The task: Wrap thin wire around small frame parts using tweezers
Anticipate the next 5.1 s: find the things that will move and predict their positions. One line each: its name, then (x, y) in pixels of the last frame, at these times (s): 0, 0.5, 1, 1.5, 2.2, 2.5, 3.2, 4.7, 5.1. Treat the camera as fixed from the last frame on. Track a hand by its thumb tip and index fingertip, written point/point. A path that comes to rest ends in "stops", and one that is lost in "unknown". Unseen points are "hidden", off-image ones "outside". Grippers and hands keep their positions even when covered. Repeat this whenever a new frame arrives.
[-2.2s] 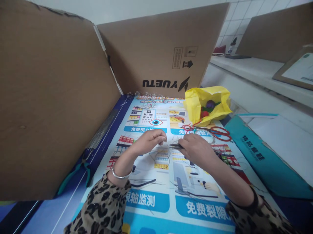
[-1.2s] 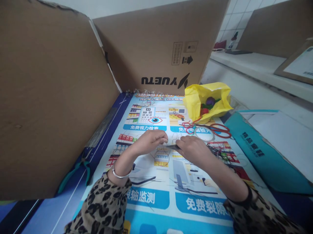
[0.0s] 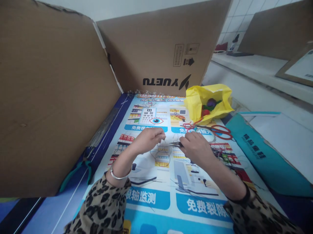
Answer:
small dark needle-nose pliers: (177, 144) (177, 147) (176, 149) (174, 151) (174, 150) (174, 149) (175, 149) (174, 147) (177, 143)
left hand: (165, 136)/(163, 141) (169, 141)/(166, 145) (170, 142)/(167, 146) (171, 143)/(167, 147) (170, 142)/(167, 147) (168, 140)/(167, 147) (169, 140)/(170, 146) unknown
right hand: (181, 144)/(183, 143) (182, 143)/(182, 142) (181, 143)/(182, 145) (179, 145)/(182, 148) (179, 144)/(183, 147) (178, 145)/(182, 148) (175, 150)/(179, 152) (178, 144)/(182, 146) (183, 142)/(184, 143)

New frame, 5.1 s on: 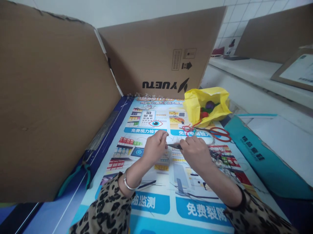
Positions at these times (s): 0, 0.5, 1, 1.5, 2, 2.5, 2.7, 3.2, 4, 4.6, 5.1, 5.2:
thin looped wire frame: (165, 153) (167, 148) (162, 156) (161, 157) (162, 156) (162, 156) (161, 156) (161, 153) (164, 155) (164, 159) (163, 160) (162, 157)
left hand: (166, 134)/(169, 137) (166, 138)/(167, 134) (164, 134)/(166, 140) (166, 139)/(167, 146) (166, 141)/(166, 148) (166, 140)/(167, 147) (165, 136)/(165, 142) (166, 134)/(168, 140) (168, 137)/(170, 143) (169, 140)/(170, 143) (170, 142)/(170, 142) (168, 140)/(168, 140)
right hand: (182, 144)/(183, 146) (180, 148)/(180, 148) (181, 144)/(183, 142) (180, 147)/(181, 146) (179, 146)/(182, 147) (180, 146)/(182, 147) (181, 145)/(182, 144) (175, 150)/(176, 149) (178, 149)/(180, 149) (179, 148)/(180, 150) (176, 151)/(180, 151) (176, 150)/(180, 150)

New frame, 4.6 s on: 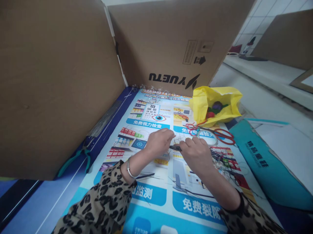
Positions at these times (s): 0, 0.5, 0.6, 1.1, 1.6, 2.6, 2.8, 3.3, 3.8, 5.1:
small dark needle-nose pliers: (177, 148) (176, 147) (177, 146) (179, 143) (178, 142) (180, 141) (181, 139) (175, 135) (175, 137) (175, 137)
thin looped wire frame: (166, 154) (165, 154) (163, 152) (164, 151) (164, 150) (165, 152) (169, 142) (161, 137) (159, 139) (164, 139)
left hand: (173, 136)/(173, 139) (174, 137)/(173, 138) (171, 135)/(172, 135) (171, 136)/(173, 137) (173, 137)/(173, 140) (166, 148)/(165, 146) (166, 145)/(162, 144) (161, 136)/(160, 136) (160, 136)/(157, 137) (164, 140)/(163, 143)
right hand: (182, 145)/(183, 147) (178, 148)/(182, 148) (178, 146)/(182, 147) (177, 145)/(182, 147) (180, 145)/(183, 145) (182, 143)/(185, 144) (181, 141)/(185, 144) (177, 137)/(179, 139) (178, 138)/(179, 139) (175, 139)/(178, 141)

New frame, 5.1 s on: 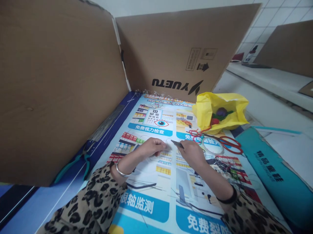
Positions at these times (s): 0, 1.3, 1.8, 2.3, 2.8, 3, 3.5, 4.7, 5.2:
left hand: (167, 147)/(165, 150) (164, 142)/(164, 144) (167, 144)/(165, 148) (164, 142)/(164, 144) (168, 144)/(166, 148) stops

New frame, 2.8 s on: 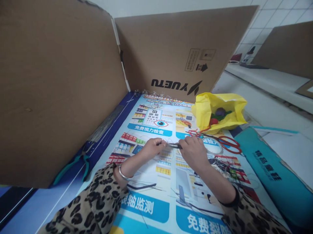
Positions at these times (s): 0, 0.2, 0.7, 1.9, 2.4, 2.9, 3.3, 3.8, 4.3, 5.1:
small dark needle-nose pliers: (176, 146) (176, 145) (176, 145) (174, 147) (174, 147) (173, 147) (174, 148) (173, 150) stops
thin looped wire frame: (166, 146) (166, 146) (166, 147) (164, 150) (165, 150) (165, 150) (165, 150) (165, 152) stops
left hand: (167, 145)/(166, 148) (167, 145)/(166, 148) (168, 146)/(166, 149) (167, 146)/(166, 149) (168, 146)/(166, 150) (167, 148)/(165, 151) (167, 148)/(165, 151) (166, 150)/(164, 153) stops
right hand: (182, 146)/(181, 144) (181, 146)/(182, 144) (181, 147)/(182, 144) (182, 147)/(181, 147) (183, 146)/(182, 146) (183, 146)/(182, 146) (182, 146)/(181, 146) (180, 147)/(180, 149) stops

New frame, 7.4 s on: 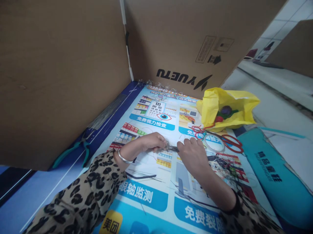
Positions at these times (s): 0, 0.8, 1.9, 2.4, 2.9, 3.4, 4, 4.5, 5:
small dark needle-nose pliers: (174, 149) (174, 150) (176, 148) (175, 147) (176, 147) (178, 150) (172, 150) (174, 149) (186, 141)
thin looped wire frame: (166, 150) (166, 150) (167, 149) (167, 148) (168, 148) (167, 147) (166, 150) (167, 150) (173, 142)
left hand: (167, 148)/(165, 150) (165, 148)/(165, 150) (168, 145)/(167, 149) (168, 144)/(166, 147) (169, 144)/(166, 147) (167, 140)/(165, 142) (174, 142)/(171, 144) (173, 141)/(170, 144) (172, 142)/(172, 142)
right hand: (182, 149)/(181, 149) (183, 150)/(182, 151) (182, 146)/(183, 147) (183, 146)/(183, 147) (183, 148)/(183, 149) (173, 148)/(171, 148) (169, 152)/(172, 150) (171, 149)/(171, 150) (178, 141)/(179, 144)

